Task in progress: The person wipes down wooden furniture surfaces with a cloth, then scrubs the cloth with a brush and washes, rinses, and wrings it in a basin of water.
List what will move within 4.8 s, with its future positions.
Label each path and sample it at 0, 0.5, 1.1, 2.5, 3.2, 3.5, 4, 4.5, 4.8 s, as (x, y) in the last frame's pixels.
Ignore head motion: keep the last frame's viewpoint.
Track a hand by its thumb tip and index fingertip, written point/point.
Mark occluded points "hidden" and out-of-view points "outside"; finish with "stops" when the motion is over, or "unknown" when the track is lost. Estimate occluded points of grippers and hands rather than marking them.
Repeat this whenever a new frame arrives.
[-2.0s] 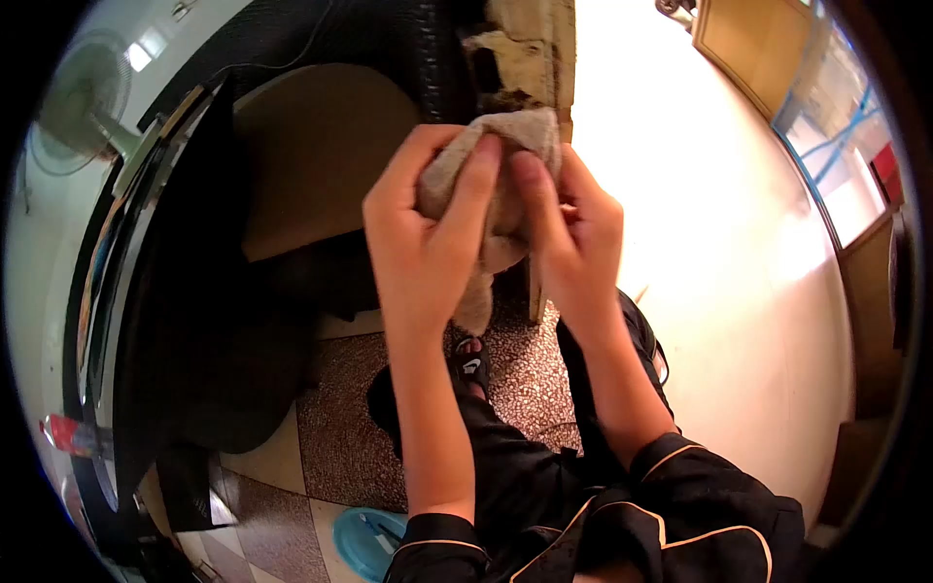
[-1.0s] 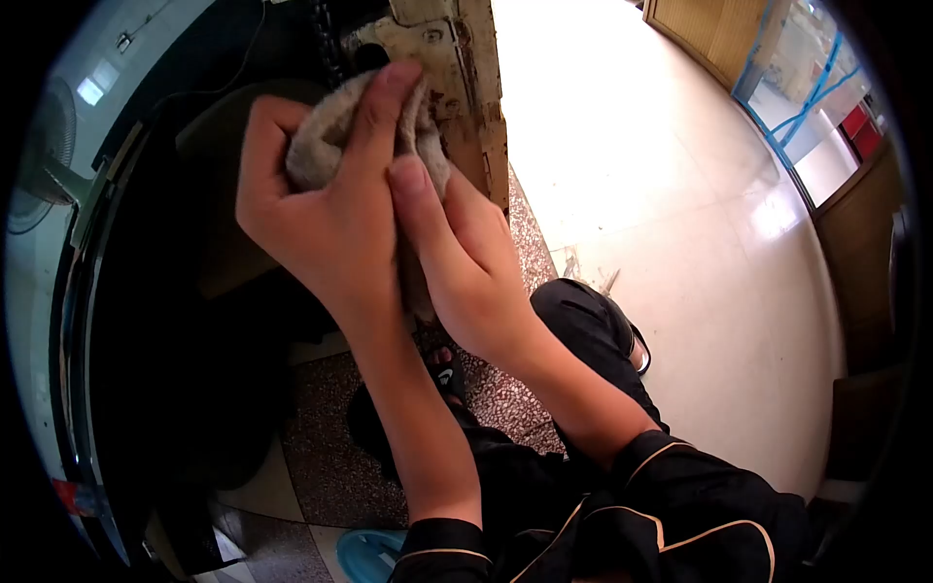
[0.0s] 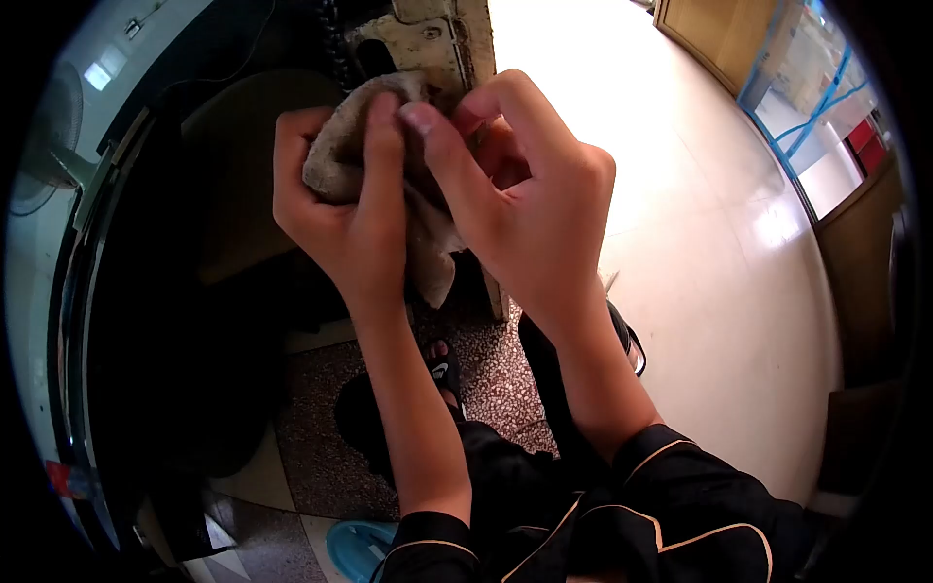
grey-beige cleaning cloth: (382, 157) (381, 146) (406, 169) (390, 159) (319, 147) (344, 233) hidden hidden hidden
left hand: (379, 104)/(364, 120) (394, 85)/(385, 97) (395, 86)/(394, 125) (386, 76)/(376, 99) (260, 117)/(248, 110) (311, 214)/(274, 198) (478, 223)/(456, 190) (471, 253)/(447, 227) (484, 287)/(472, 272)
right hand: (428, 130)/(463, 132) (414, 84)/(437, 94) (431, 102)/(449, 107) (402, 69)/(426, 82) (536, 260)/(554, 259) (584, 316)/(594, 310) (621, 326)/(628, 315) (622, 332)/(623, 321) (631, 326)/(631, 318)

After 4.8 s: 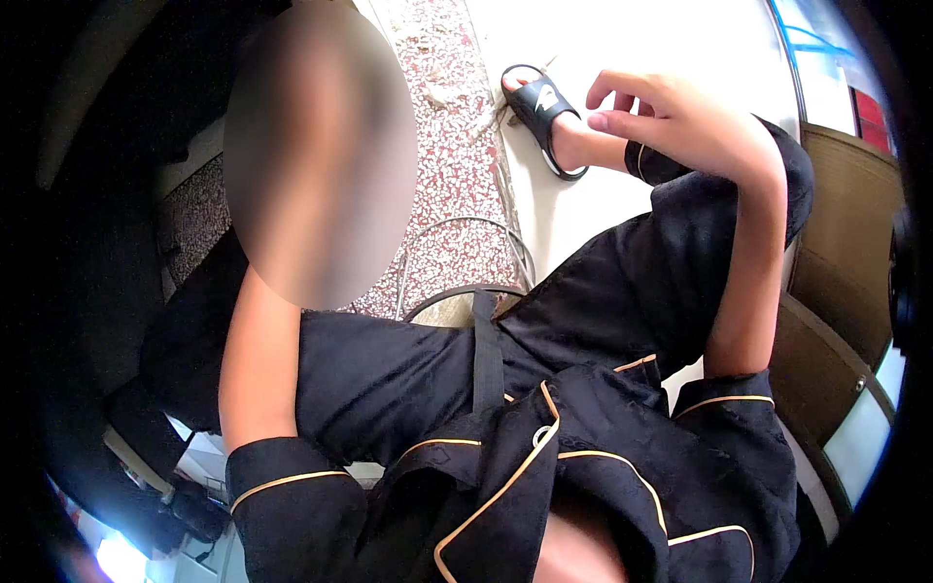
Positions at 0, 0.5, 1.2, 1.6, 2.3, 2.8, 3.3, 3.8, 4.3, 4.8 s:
grey-beige cleaning cloth: hidden hidden (358, 57) (299, 26) hidden hidden (370, 64) (378, 74) (371, 56) outside
left hand: (335, 40)/(319, 23) (361, 98)/(363, 95) (332, 52)/(349, 44) (258, 4)/outside unknown
right hand: (603, 120)/(601, 106) (655, 94)/(645, 88) (614, 69)/(617, 62) (541, 49)/(561, 43) outside unknown

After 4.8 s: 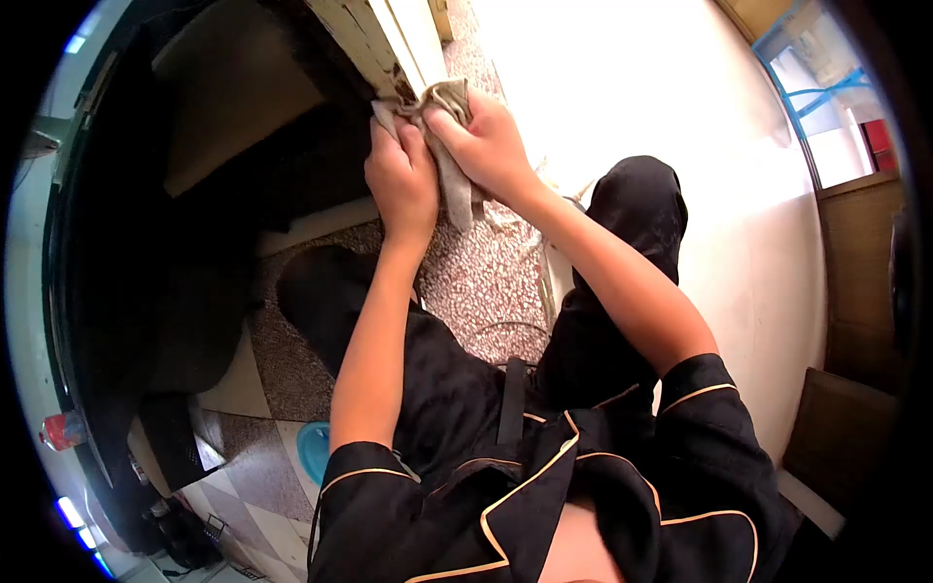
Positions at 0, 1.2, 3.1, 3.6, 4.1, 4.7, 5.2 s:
grey-beige cleaning cloth: (437, 134) (461, 127) (670, 143) hidden hidden (697, 215) (680, 187)
left hand: (412, 128)/(410, 120) (443, 144)/(418, 138) (660, 102)/(653, 94) (743, 259)/(737, 256) unknown
right hand: (437, 122)/(445, 120) (455, 124)/(460, 121) (707, 136)/(703, 143) (733, 156)/(728, 159) unknown

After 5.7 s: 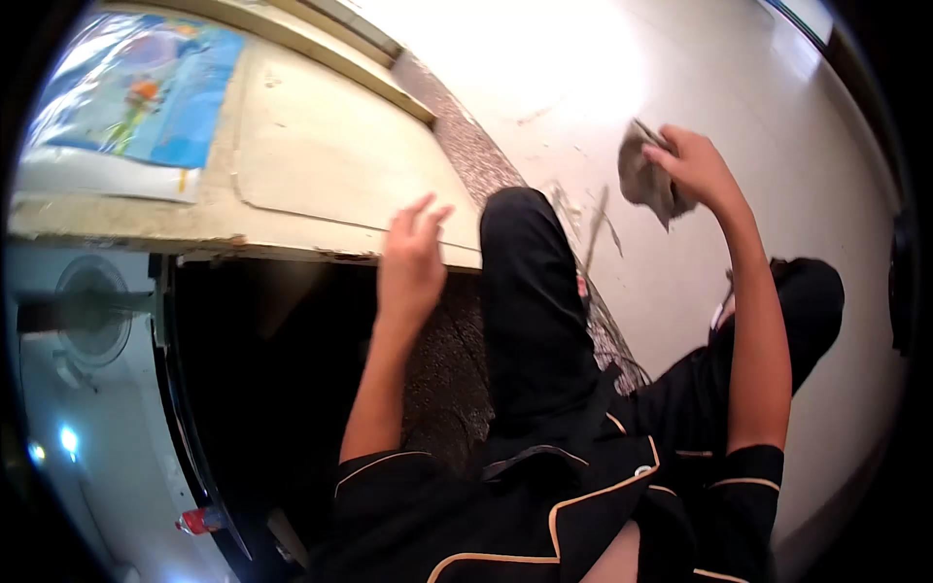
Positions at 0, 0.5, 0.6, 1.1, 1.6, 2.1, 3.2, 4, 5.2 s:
grey-beige cleaning cloth: (649, 175) (693, 164) (672, 167) (507, 177) (398, 216) (349, 145) (349, 158) (343, 161) (467, 156)
left hand: (431, 228)/(443, 206) (377, 239)/(378, 236) (319, 261)/(309, 277) (275, 218)/(239, 227) (276, 225)/(255, 222) (275, 241)/(262, 241) (317, 255)/(272, 273) (322, 250)/(277, 265) (426, 189)/(425, 183)
right hand: (649, 148)/(667, 151) (694, 143)/(703, 140) (673, 151)/(675, 143) (497, 166)/(506, 156) (349, 186)/(366, 176) (307, 124)/(314, 130) (297, 143)/(304, 146) (292, 132)/(296, 140) (443, 95)/(450, 102)

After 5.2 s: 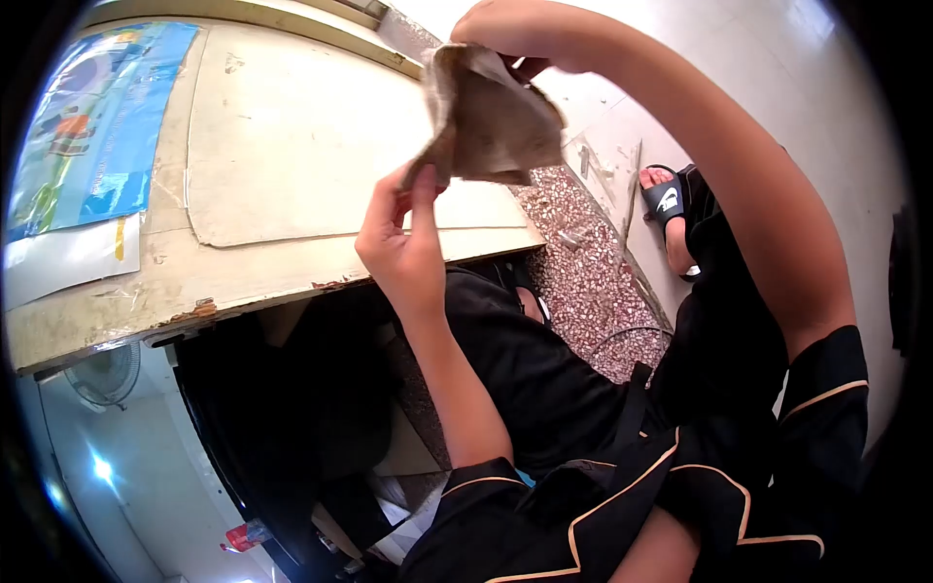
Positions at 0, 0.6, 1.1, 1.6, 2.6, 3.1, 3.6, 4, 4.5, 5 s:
grey-beige cleaning cloth: (484, 120) (469, 153) (359, 139) (364, 120) (344, 128) (346, 132) (334, 128) (344, 121) (346, 125) (364, 134)
left hand: (430, 171)/(428, 163) (365, 179)/(345, 172) (435, 185)/(415, 161) (449, 196)/(423, 163) (448, 189)/(424, 160) (458, 188)/(434, 159) (450, 187)/(429, 160) (457, 182)/(436, 153) (454, 185)/(432, 159) (475, 177)/(455, 153)
right hand: (444, 38)/(453, 47) (347, 139)/(376, 152) (261, 113)/(287, 125) (275, 117)/(298, 119) (255, 114)/(281, 120) (249, 113)/(272, 122) (249, 112)/(265, 121) (254, 106)/(274, 116) (254, 120)/(276, 125) (263, 120)/(290, 125)

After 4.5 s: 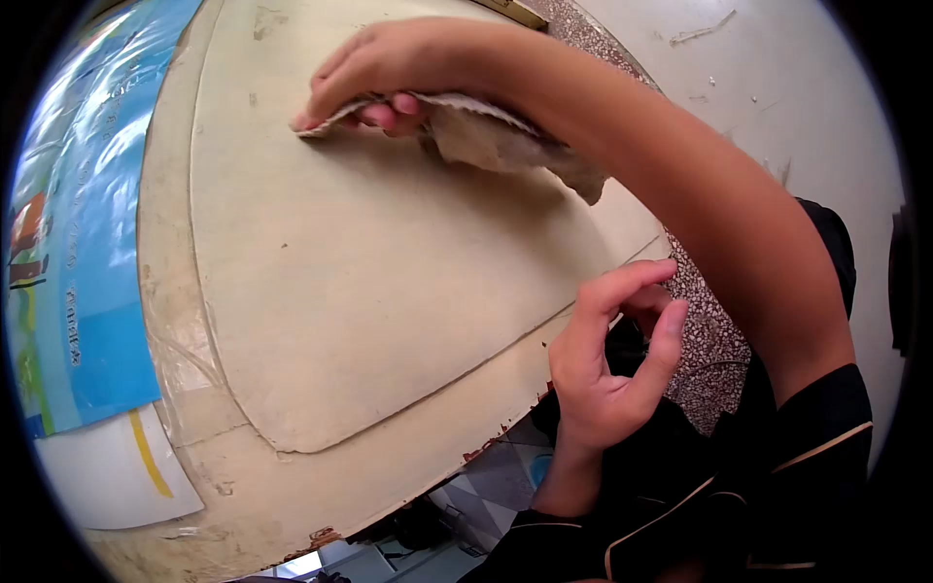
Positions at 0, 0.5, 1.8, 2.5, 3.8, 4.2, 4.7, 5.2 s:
grey-beige cleaning cloth: (481, 137) (508, 146) (343, 18) (409, 8) (420, 24) (391, 35) (409, 49) (486, 31)
left hand: (667, 309)/(648, 260) (698, 305)/(684, 262) (685, 341)/(668, 281) (688, 336)/(671, 272) (702, 319)/(687, 267) (712, 313)/(697, 266) (710, 303)/(694, 270) (688, 291)/(678, 261)
right hand: (303, 132)/(348, 134) (320, 124)/(373, 126) (255, 53)/(280, 57) (246, 87)/(269, 88) (241, 89)/(251, 92) (226, 106)/(217, 117) (231, 107)/(238, 111) (300, 61)/(315, 69)

